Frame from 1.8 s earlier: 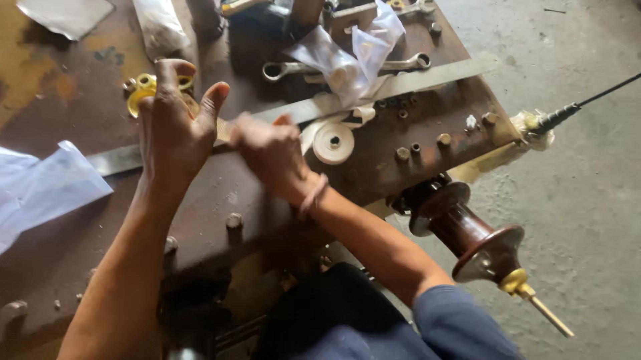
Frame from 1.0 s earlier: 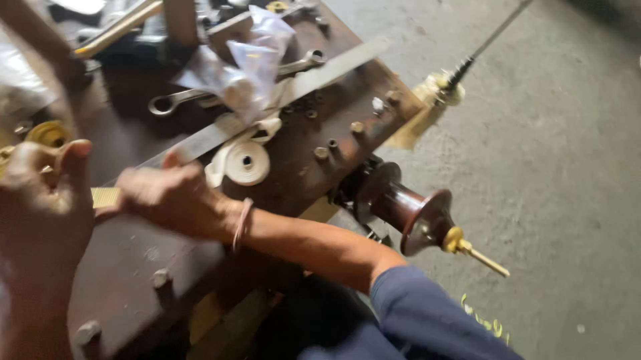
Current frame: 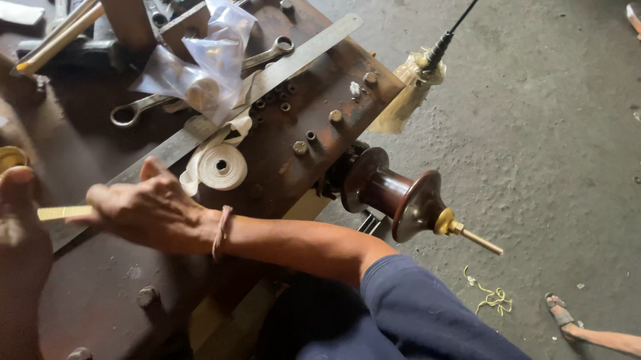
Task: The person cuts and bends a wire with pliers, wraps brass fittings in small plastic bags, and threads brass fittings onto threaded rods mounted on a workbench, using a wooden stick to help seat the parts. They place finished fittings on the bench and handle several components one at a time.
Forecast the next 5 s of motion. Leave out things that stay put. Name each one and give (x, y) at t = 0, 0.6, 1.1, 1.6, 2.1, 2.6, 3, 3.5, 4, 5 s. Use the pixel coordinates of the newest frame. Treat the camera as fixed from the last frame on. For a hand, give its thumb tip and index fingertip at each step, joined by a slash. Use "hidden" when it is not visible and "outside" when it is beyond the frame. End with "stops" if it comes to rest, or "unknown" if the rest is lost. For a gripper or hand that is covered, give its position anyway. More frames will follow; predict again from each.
threaded brass rod: (65, 213) (75, 192) (92, 193) (81, 191) (80, 162) (143, 129) (99, 172) (74, 145) (130, 149) (111, 145)
brass cup-shaped cap: hidden hidden hidden hidden hidden (101, 188) (15, 181) (79, 181) (41, 188) outside
left hand: (19, 186)/(41, 209) (35, 166)/(48, 175) (55, 152)/(69, 189) (42, 163)/(61, 199) (52, 151)/(26, 161) (143, 186)/(119, 157) (48, 192)/outside (83, 155)/(72, 156) (130, 172)/(108, 148) (95, 96)/(80, 76)
right hand: (74, 240)/(114, 220) (92, 206)/(117, 202) (90, 199)/(124, 197) (91, 203)/(129, 199) (94, 178)/(124, 180) (153, 121)/(136, 134) (108, 170)/(111, 160) (101, 187)/(91, 145) (141, 114)/(139, 135) (102, 226)/(134, 212)

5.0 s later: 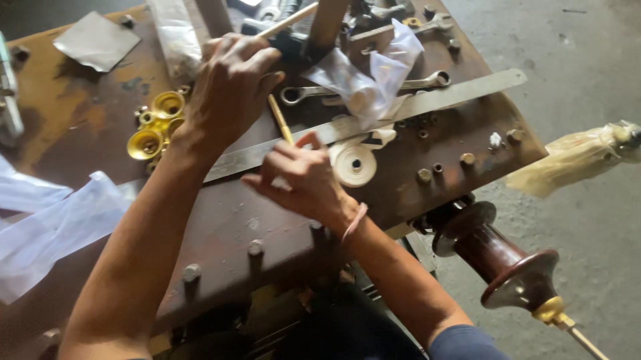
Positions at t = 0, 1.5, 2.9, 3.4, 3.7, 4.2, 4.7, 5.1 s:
small clear plastic bag: (347, 86) outside outside outside outside outside outside outside
left hand: (281, 79)/(279, 61) outside outside outside outside outside outside outside
right hand: (248, 183)/(274, 181) outside outside outside outside outside outside outside

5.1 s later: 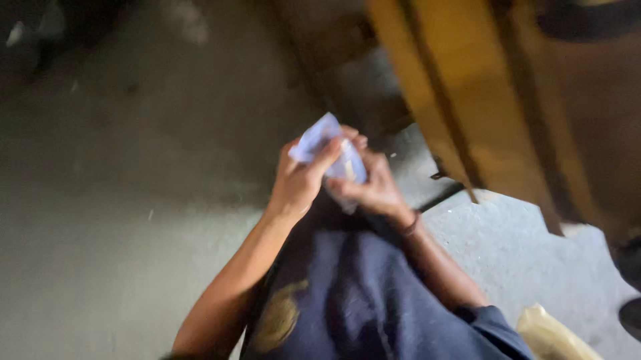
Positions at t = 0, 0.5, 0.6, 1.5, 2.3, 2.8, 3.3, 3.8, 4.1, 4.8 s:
small clear plastic bag: (330, 152) (559, 6) (549, 2) (477, 38) (499, 25) outside (375, 104) (331, 160) (352, 190) (331, 177)
threaded brass rod: (348, 163) outside outside (481, 51) (493, 45) (503, 22) (404, 116) (340, 177) (361, 204) (335, 199)
left hand: (342, 139)/(350, 132) outside outside outside outside/(515, 11) (541, 19)/outside (380, 122)/(373, 131) (332, 166)/(338, 175) (358, 197)/(362, 205) (337, 169)/(345, 182)
right hand: (334, 182)/(337, 163) (570, 23)/(538, 44) (579, 0)/(549, 18) (445, 83)/(433, 66) (468, 71)/(457, 34) (462, 52)/(431, 51) (381, 135)/(373, 125) (330, 187)/(342, 167) (333, 211)/(343, 185) (329, 204)/(349, 191)

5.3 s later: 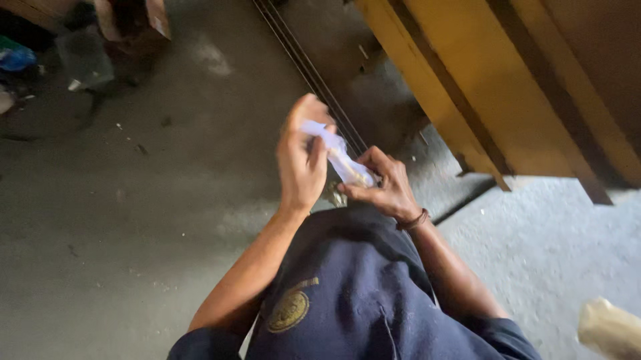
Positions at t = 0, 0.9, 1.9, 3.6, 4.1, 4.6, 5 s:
small clear plastic bag: (339, 155) (358, 166) (356, 175) hidden hidden hidden hidden
threaded brass rod: (345, 165) (365, 178) (359, 189) (414, 127) (452, 124) (464, 154) (477, 146)
brass cup-shaped cap: (362, 181) (387, 200) (385, 202) hidden (451, 154) (460, 179) (458, 179)
left hand: (328, 134)/(327, 113) (346, 167)/(351, 152) (350, 193)/(353, 179) (402, 136)/(403, 132) (470, 113)/(470, 110) (485, 135)/(480, 135) (507, 135)/(513, 118)
right hand: (340, 189)/(358, 166) (364, 198)/(390, 194) (368, 199)/(390, 197) outside (455, 128)/(441, 139) (452, 156)/(441, 167) (466, 152)/(449, 162)

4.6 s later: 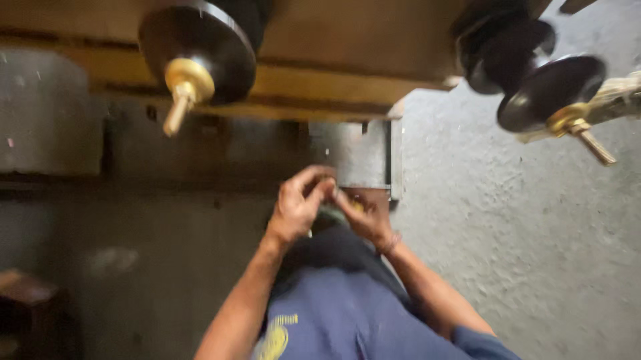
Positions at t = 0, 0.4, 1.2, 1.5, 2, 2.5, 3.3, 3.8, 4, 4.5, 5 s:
threaded brass rod: (339, 196) (340, 179) (351, 146) (344, 143) (352, 141) (351, 144) (389, 101) (406, 35) outside outside outside
brass cup-shaped cap: (357, 207) (355, 206) (372, 159) (366, 150) (376, 145) (356, 169) (408, 114) (431, 50) outside outside outside
left hand: (334, 180)/(332, 177) (347, 161)/(337, 141) (342, 136)/(341, 124) (339, 138)/(338, 126) (349, 133)/(337, 137) (355, 131)/(351, 106) (381, 71)/(371, 75) outside/(389, 10) outside outside outside
right hand: (333, 202)/(337, 210) (339, 186)/(338, 200) (371, 148)/(360, 159) (355, 161)/(353, 154) (364, 140)/(364, 154) (366, 145)/(341, 153) (387, 110)/(399, 119) (412, 43)/(423, 62) outside/(436, 12) outside outside

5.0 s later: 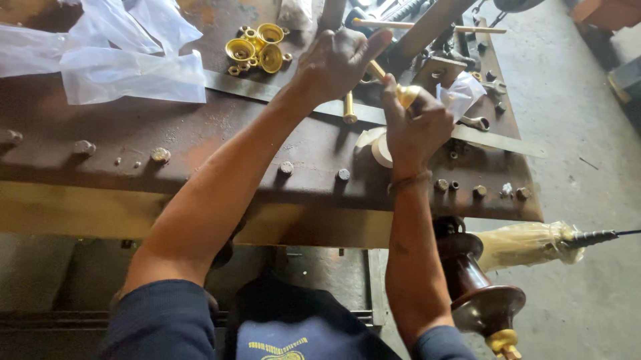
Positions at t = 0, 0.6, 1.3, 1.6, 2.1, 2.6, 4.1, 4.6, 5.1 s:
threaded brass rod: (378, 71) (358, 70) (341, 71) (337, 59) (310, 61) (318, 51) (352, 79) (358, 54) (344, 85)
brass cup-shaped cap: (406, 96) (382, 88) (367, 89) (364, 77) (342, 71) (350, 63) hidden hidden hidden
left hand: (381, 29)/(358, 66) (365, 19)/(344, 44) (348, 28)/(326, 64) (335, 22)/(322, 56) (314, 23)/(326, 18) (319, 22)/(295, 57) (351, 92)/(361, 61) (288, 57)/(297, 23) (333, 69)/(338, 78)
right hand: (379, 84)/(390, 95) (363, 76)/(376, 86) (348, 82)/(368, 90) (340, 71)/(359, 82) (320, 56)/(341, 69) (323, 51)/(338, 67) (377, 50)/(359, 87) (388, 45)/(375, 79) (419, 49)/(387, 74)

